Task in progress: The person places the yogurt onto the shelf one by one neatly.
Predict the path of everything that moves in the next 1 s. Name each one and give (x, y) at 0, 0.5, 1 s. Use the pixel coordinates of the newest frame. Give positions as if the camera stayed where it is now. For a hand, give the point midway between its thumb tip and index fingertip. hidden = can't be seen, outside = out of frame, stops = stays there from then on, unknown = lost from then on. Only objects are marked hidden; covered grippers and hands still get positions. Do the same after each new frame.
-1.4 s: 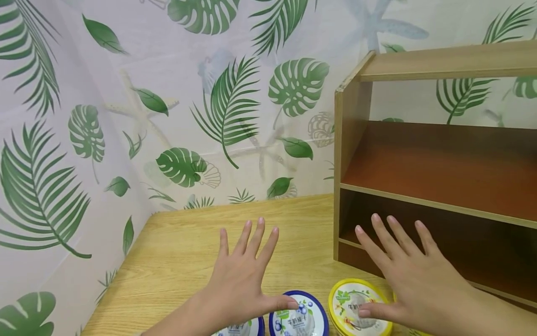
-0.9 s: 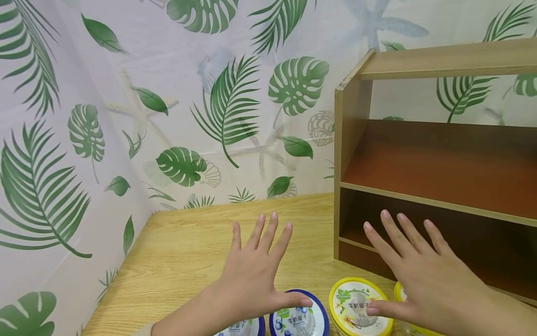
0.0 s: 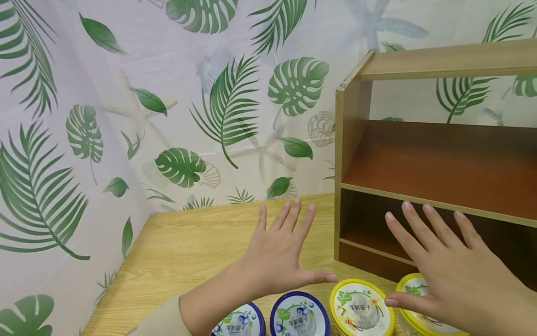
left hand: (327, 231) (330, 226) (335, 219)
right hand: (386, 249) (403, 242) (417, 236)

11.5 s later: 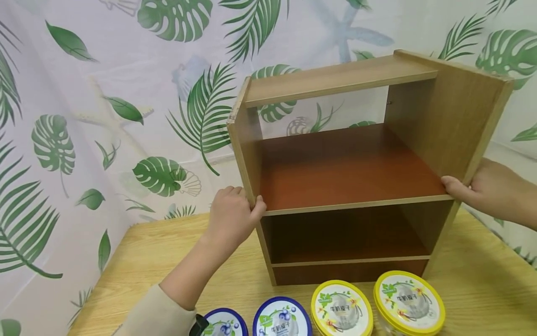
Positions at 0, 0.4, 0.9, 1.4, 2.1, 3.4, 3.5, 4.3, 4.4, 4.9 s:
small wooden shelf unit with red-brown boards: (344, 174) (333, 174) (319, 174) (307, 175) (296, 175) stops
left hand: (261, 205) (252, 207) (241, 208) (232, 208) (225, 206) (222, 206) stops
right hand: (439, 177) (428, 181) (408, 175) (396, 176) (380, 172) (389, 185) (391, 187) (397, 225) (397, 230) (397, 266)

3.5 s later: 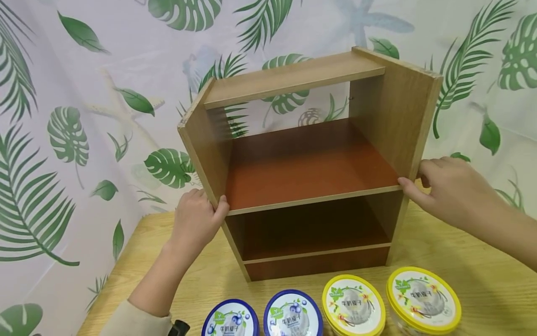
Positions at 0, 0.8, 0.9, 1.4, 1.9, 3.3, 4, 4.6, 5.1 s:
yogurt tub with yellow lid: (420, 306) (420, 306) (420, 306) (420, 306) (420, 306) (420, 308) (421, 308) (421, 305) (418, 288)
right hand: (409, 183) (415, 222) (416, 228) (415, 265) (415, 294) (427, 319) (428, 320) (427, 319) (426, 308)

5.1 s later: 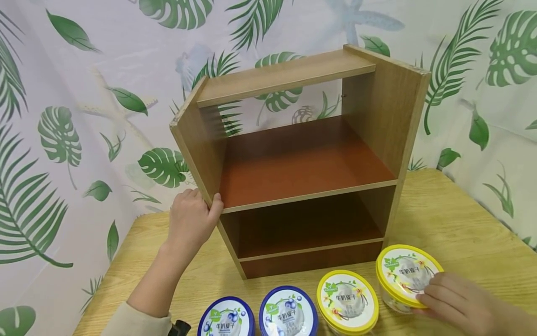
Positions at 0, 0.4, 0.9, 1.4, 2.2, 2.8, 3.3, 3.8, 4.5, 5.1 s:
yogurt tub with yellow lid: (409, 281) (409, 271) (410, 260) (407, 249) (396, 236) (372, 208) (351, 184) (324, 175) (297, 172) (281, 170)
right hand: (416, 300) (416, 288) (420, 279) (418, 270) (414, 264) unknown

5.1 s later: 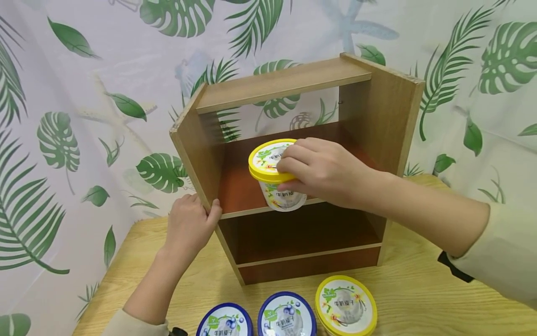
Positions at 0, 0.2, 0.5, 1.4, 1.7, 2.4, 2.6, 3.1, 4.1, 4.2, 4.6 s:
yogurt tub with yellow lid: (279, 175) (272, 174) (264, 173) (247, 170) (243, 169) (236, 168) stops
right hand: (288, 180) (281, 179) (271, 179) (252, 173) (247, 171) (242, 171) (246, 171) (249, 162) (258, 191) (260, 199) (275, 228)

